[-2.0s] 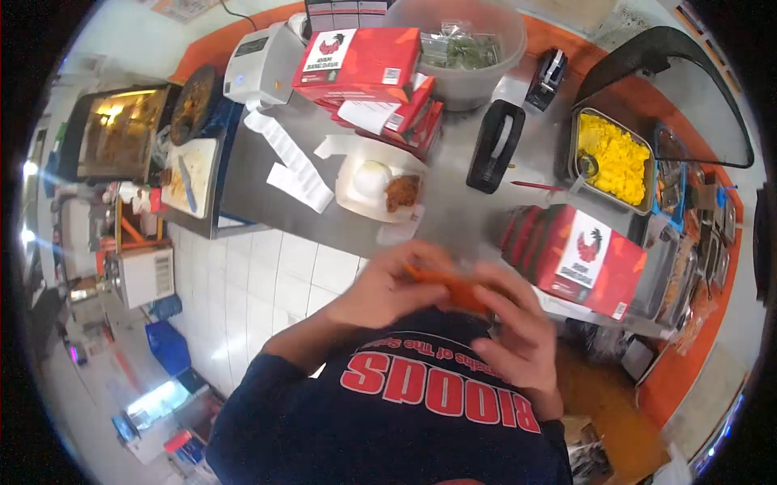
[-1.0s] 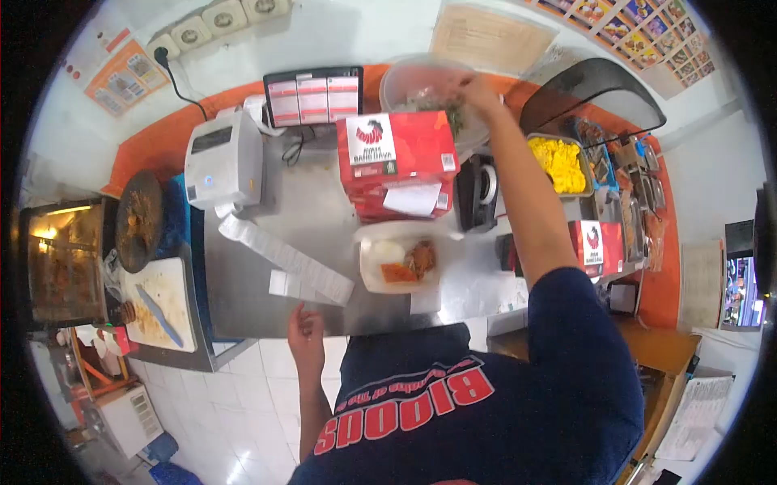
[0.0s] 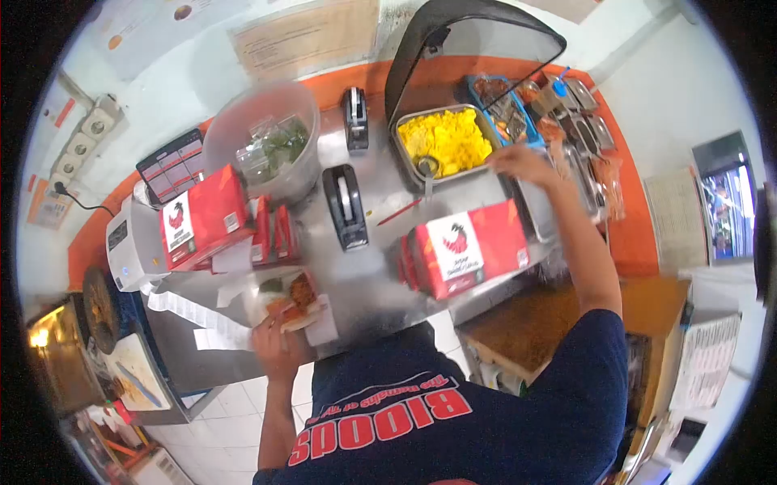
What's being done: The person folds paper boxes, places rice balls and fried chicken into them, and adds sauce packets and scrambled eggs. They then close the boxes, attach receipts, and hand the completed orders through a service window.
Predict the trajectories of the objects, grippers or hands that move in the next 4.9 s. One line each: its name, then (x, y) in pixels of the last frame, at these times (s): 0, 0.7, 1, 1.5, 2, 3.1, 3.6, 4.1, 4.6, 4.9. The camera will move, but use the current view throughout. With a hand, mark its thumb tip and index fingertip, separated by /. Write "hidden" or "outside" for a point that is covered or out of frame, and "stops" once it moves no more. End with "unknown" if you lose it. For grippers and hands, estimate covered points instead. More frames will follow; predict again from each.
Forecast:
white and red paper meal box: (283, 298) (280, 301) (280, 301) (280, 301) (280, 301) (280, 301) (280, 301) (280, 305) (295, 288) (298, 298)
metal serving scoop: (427, 167) (434, 147) (420, 126) (411, 142) (437, 135) (273, 297) (400, 201) hidden hidden hidden
scrambled egg portion: hidden hidden hidden hidden hidden (259, 330) (232, 378) stops
left hand: (290, 334)/(282, 315) (372, 215)/(371, 205) (414, 167)/(405, 157) (419, 170)/(405, 150) (420, 171)/(404, 147) (218, 363)/(216, 352) (226, 320)/(202, 301) (239, 329)/(235, 322) (254, 322)/(251, 320) (249, 327)/(245, 324)
right hand: (493, 165)/(491, 165) (438, 163)/(442, 162) (431, 139)/(430, 137) (414, 153)/(416, 151) (442, 139)/(442, 142) (293, 304)/(295, 299) (419, 244)/(414, 246) (313, 339)/(295, 324) (316, 302)/(312, 290) (314, 306)/(317, 303)

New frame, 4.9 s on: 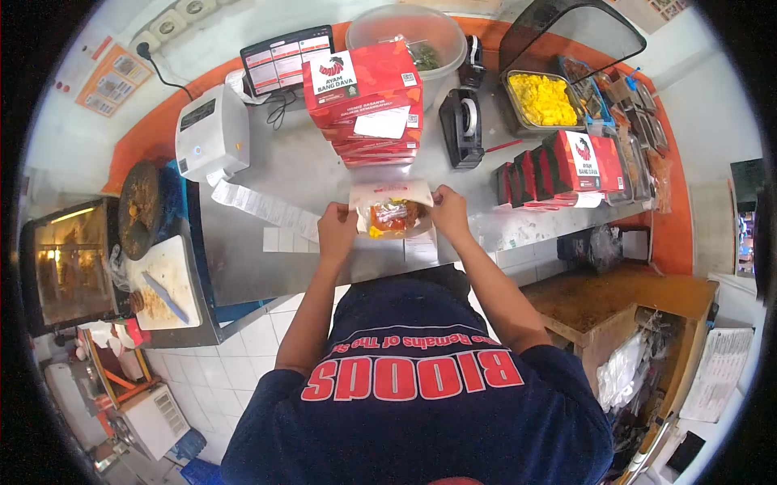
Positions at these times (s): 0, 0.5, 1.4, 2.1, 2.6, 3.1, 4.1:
white and red paper meal box: (391, 210) (392, 212) (401, 204) (400, 204) (393, 201) (375, 204) (376, 209)
small paper receipt: (420, 249) (420, 249) (420, 249) (420, 249) (420, 249) (420, 249) (380, 200)
left hand: (355, 214)/(349, 211) (365, 236)/(359, 201) (402, 228)/(406, 191) (400, 225)/(406, 189) (404, 214)/(383, 170) (408, 232)/(400, 194) (359, 210)/(359, 199)
right hand: (430, 203)/(434, 200) (421, 234)/(427, 195) (447, 201)/(447, 186) (474, 164)/(477, 165) (406, 200)/(422, 202) (480, 138)/(492, 136) (408, 196)/(409, 198)

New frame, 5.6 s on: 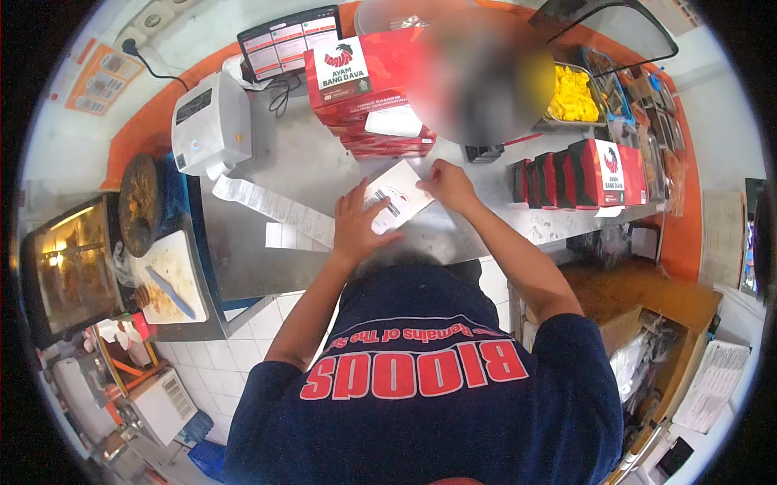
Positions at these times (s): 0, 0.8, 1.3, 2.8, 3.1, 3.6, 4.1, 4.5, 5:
white and red paper meal box: (393, 198) (563, 306) (617, 358) hidden hidden hidden hidden hidden hidden
small paper receipt: (395, 198) (591, 321) (633, 366) hidden hidden hidden hidden hidden hidden
left hand: (395, 227)/(387, 199) (519, 310)/(533, 280) (548, 332)/(559, 318) (251, 414)/(246, 405) (179, 383)/(175, 377) (122, 345)/(121, 347) (101, 333)/(96, 336) (102, 324)/(101, 320) (104, 321)/(104, 320)
right hand: (419, 186)/(435, 179) (561, 311)/(562, 306) (615, 360)/(606, 357) (290, 367)/(293, 360) (220, 360)/(222, 355) (125, 352)/(127, 348) (121, 342)/(121, 334) (117, 331)/(119, 326) (119, 329)/(120, 325)

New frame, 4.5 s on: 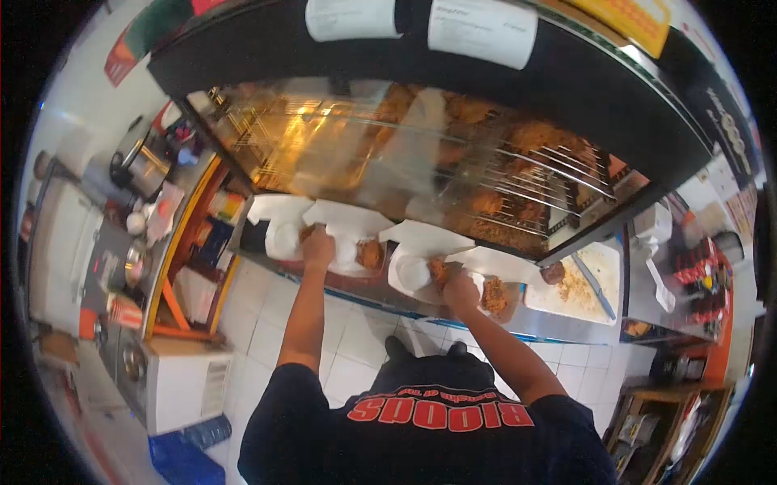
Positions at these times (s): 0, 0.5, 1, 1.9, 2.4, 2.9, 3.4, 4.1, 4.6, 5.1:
paper box of rice and chicken: (287, 236) (290, 232) (328, 248) (634, 311) (639, 295) (656, 289) (670, 287) stops
paper box of rice and chicken: (357, 247) (352, 249) (394, 268) (643, 339) (652, 316) (663, 313) (677, 306) stops
paper box of rice and chicken: (421, 269) (417, 269) (505, 323) (667, 276) (666, 262) stops
paper box of rice and chicken: (489, 289) (485, 292) (567, 341) (680, 303) (674, 281) stops
clear packet of greens: hidden hidden hidden hidden hidden hidden hidden (709, 272) (674, 306) (669, 308)
left hand: (328, 235)/(324, 228) (330, 235)/(326, 234) (383, 263)/(377, 257) (663, 318)/(658, 317) (665, 300)/(661, 301) (681, 294)/(678, 295) (696, 285)/(694, 290) (726, 273)/(728, 257) (673, 285)/(669, 281) (677, 280)/(673, 277)
right hand: (453, 280)/(461, 276) (455, 279)/(456, 276) (560, 342)/(557, 327) (687, 290)/(685, 287) (690, 272)/(686, 268) (708, 232)/(706, 230) (692, 236)/(689, 232) (726, 264)/(726, 262) (692, 295)/(693, 292) (696, 295)/(697, 293)

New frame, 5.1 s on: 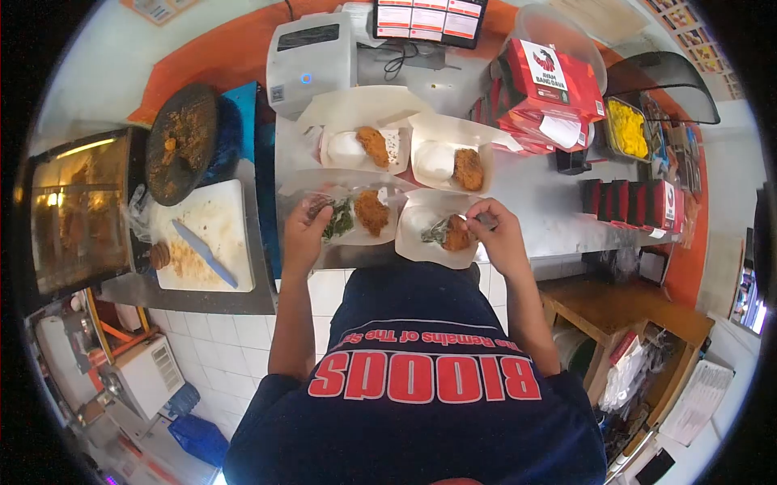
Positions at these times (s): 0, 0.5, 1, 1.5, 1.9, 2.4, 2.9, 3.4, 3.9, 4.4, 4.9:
clear packet of greens: (483, 222) (449, 170) stops
clear packet of greens: (336, 217) (371, 207) (395, 209) (424, 219) (634, 48) hidden hidden hidden hidden hidden hidden
green and orange sauce sachet: hidden hidden hidden hidden hidden hidden hidden (671, 144) (684, 173) (390, 252) (356, 216)
green and orange sauce sachet: hidden hidden hidden hidden hidden hidden hidden hidden (716, 188) (556, 252) (449, 235)
green and orange sauce sachet: hidden hidden hidden hidden hidden hidden hidden hidden (725, 214) (583, 275) (472, 259)
left hand: (326, 207)/(329, 196) (331, 211)/(338, 208) (374, 193)/(364, 184) (406, 215)/(407, 210) (632, 36)/(619, 31) (686, 106)/(683, 78) (719, 164)/(718, 128) (709, 174)/(706, 148) (715, 197)/(710, 183) (439, 261)/(427, 255) (457, 246)/(448, 233)
right hand: (469, 223)/(471, 217) (493, 159)/(494, 138) (529, 227)/(524, 218) (531, 241)/(526, 233) (608, 272)/(604, 263) (679, 180)/(679, 175) (651, 140)/(647, 131) (684, 149)/(685, 144) (725, 202)/(728, 187) (573, 261)/(562, 249) (458, 233)/(453, 237)

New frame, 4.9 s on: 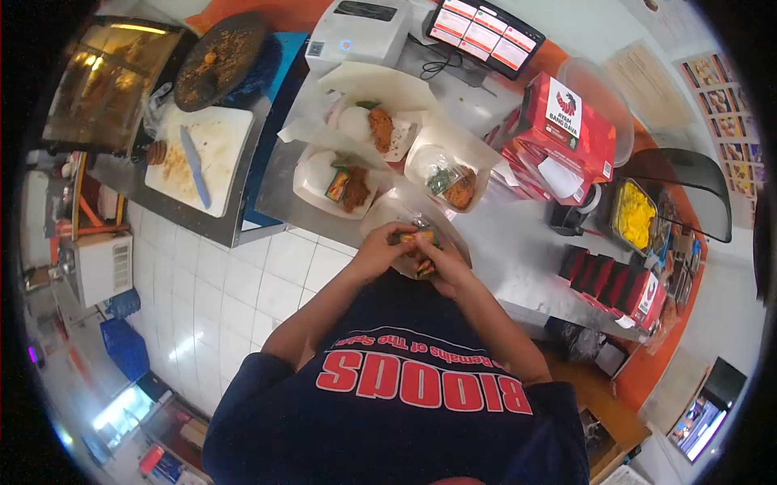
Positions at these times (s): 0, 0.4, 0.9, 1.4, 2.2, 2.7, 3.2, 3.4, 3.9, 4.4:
paper box of rice and chicken: (416, 230) (416, 230) (416, 230) (416, 230) (416, 230) (413, 233) (425, 247) stops
green and orange sauce sachet: hidden (459, 220) (423, 154) (400, 139) stops
green and orange sauce sachet: (425, 266) (469, 257) (460, 222) (450, 191) hidden hidden hidden hidden hidden hidden
left hand: (415, 248)/(414, 234) (387, 212)/(388, 198) (341, 196)/(343, 185) (328, 211)/(332, 195) (393, 231)/(390, 206) (403, 214)/(422, 200) (392, 244)/(392, 233) (396, 245)/(394, 236) (394, 259)/(410, 236) (395, 271)/(408, 249)
right hand: (421, 235)/(417, 239) (460, 208)/(455, 205) (423, 125)/(421, 124) (469, 173)/(472, 164) (713, 298)/(714, 292) (467, 269)/(478, 254) (458, 277)/(461, 278) (461, 278)/(467, 285) (443, 292)/(469, 269) (445, 294)/(460, 271)

